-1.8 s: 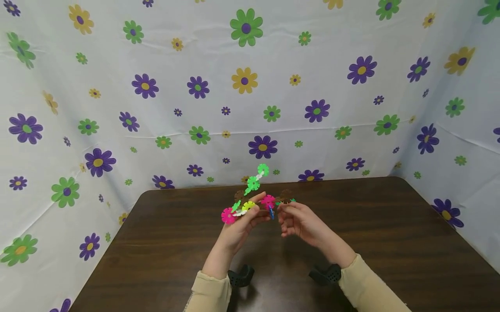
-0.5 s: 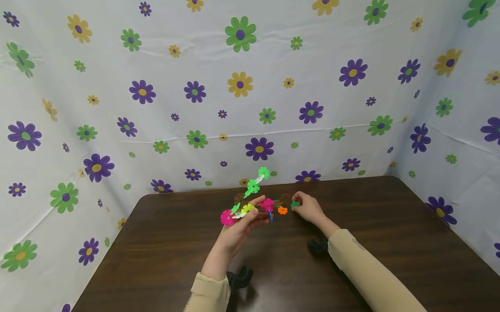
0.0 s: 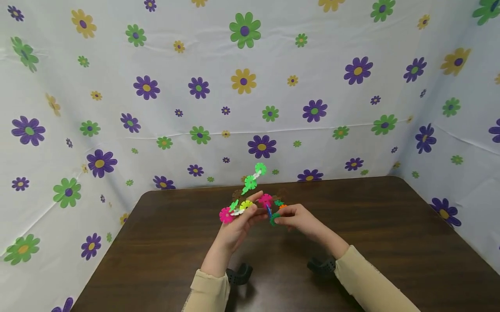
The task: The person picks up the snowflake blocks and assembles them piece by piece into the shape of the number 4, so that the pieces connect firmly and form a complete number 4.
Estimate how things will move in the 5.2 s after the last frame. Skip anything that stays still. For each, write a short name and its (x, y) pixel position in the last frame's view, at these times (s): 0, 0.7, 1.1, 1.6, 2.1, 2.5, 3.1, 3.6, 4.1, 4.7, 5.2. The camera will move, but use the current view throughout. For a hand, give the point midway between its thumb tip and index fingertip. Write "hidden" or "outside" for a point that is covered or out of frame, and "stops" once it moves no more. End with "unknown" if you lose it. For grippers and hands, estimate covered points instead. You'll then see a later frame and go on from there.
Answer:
dark green snowflake block: (275, 218) (270, 219) (271, 218) (271, 217) (269, 218) (271, 214) (269, 214) (270, 213) (270, 214) (266, 211) (266, 210)
right hand: (275, 222) (271, 224) (272, 223) (271, 221) (269, 222) (272, 217) (271, 216) (271, 217) (271, 217) (285, 207) (284, 208)

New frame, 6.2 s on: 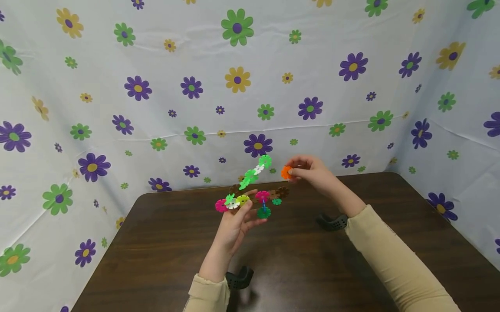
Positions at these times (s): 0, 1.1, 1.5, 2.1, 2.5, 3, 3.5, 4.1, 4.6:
orange snowflake block: (287, 173) (264, 187) (263, 187) (263, 190) (263, 191) (264, 191) (266, 192) stops
right hand: (287, 170) (266, 184) (263, 184) (262, 187) (262, 188) (261, 190) (264, 198) stops

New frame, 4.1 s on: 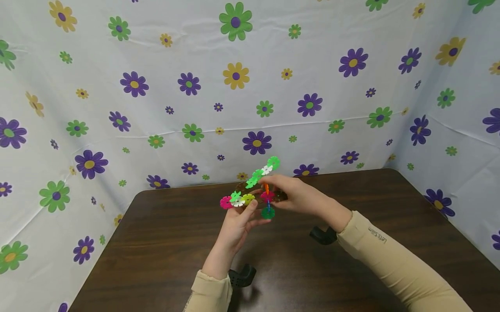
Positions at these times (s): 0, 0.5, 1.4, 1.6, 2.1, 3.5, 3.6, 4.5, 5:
multicolored snowflake block assembly: (248, 198) (250, 199) (252, 199) (253, 200) (246, 197) (238, 196) (238, 196) (240, 197) (243, 197)
dark green snowflake block: (277, 201) (277, 201) (277, 201) (277, 201) (277, 201) (277, 199) (277, 199) (286, 171) (281, 167)
left hand: (256, 196) (258, 198) (261, 199) (261, 198) (255, 193) (247, 191) (247, 191) (250, 193) (253, 194)
right hand: (266, 195) (266, 198) (270, 196) (270, 196) (284, 182) (277, 195) (278, 195) (287, 170) (284, 165)

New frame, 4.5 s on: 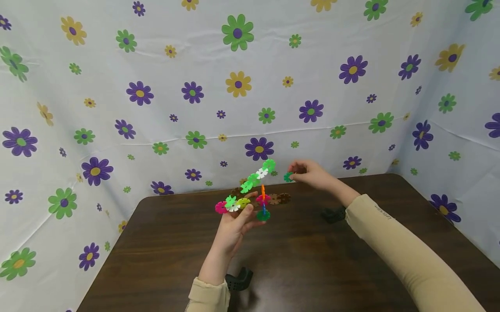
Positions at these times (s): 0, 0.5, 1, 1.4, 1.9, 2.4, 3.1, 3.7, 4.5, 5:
dark green snowflake block: (288, 177) (283, 174) (269, 178) (264, 181) (264, 180) (262, 182) (262, 183) (264, 184) stops
right hand: (289, 176) (286, 171) (274, 175) (270, 179) (269, 178) (265, 180) (262, 191) (264, 191) (269, 210) (269, 207)

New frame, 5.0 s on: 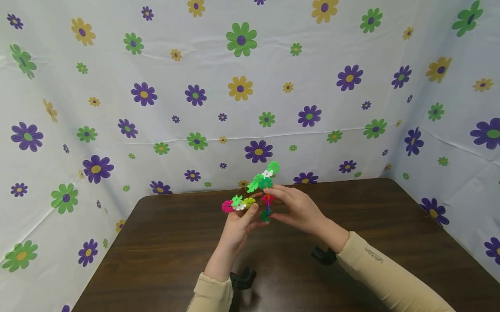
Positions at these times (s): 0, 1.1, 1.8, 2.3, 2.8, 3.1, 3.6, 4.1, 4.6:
multicolored snowflake block assembly: (249, 202) (251, 202) (254, 198) (255, 196) (256, 193) (258, 191) (260, 193) (259, 202) (256, 215)
dark green snowflake block: (266, 215) (268, 214) (274, 209) (274, 207) (276, 205) (277, 204) (279, 207) (278, 216) (273, 229)
orange snowflake block: (268, 196) (270, 196) (274, 192) (274, 190) (277, 187) (278, 185) (280, 187) (276, 192) (270, 206)
dark green snowflake block: (266, 183) (270, 183) (273, 179) (273, 176) (276, 173) (277, 171) (279, 172) (276, 180) (270, 199)
left hand: (257, 201) (260, 200) (264, 199) (265, 195) (257, 198) (236, 191) (239, 193) (241, 202) (241, 216)
right hand: (268, 206) (269, 206) (273, 202) (273, 200) (277, 197) (278, 196) (280, 197) (275, 204) (269, 215)

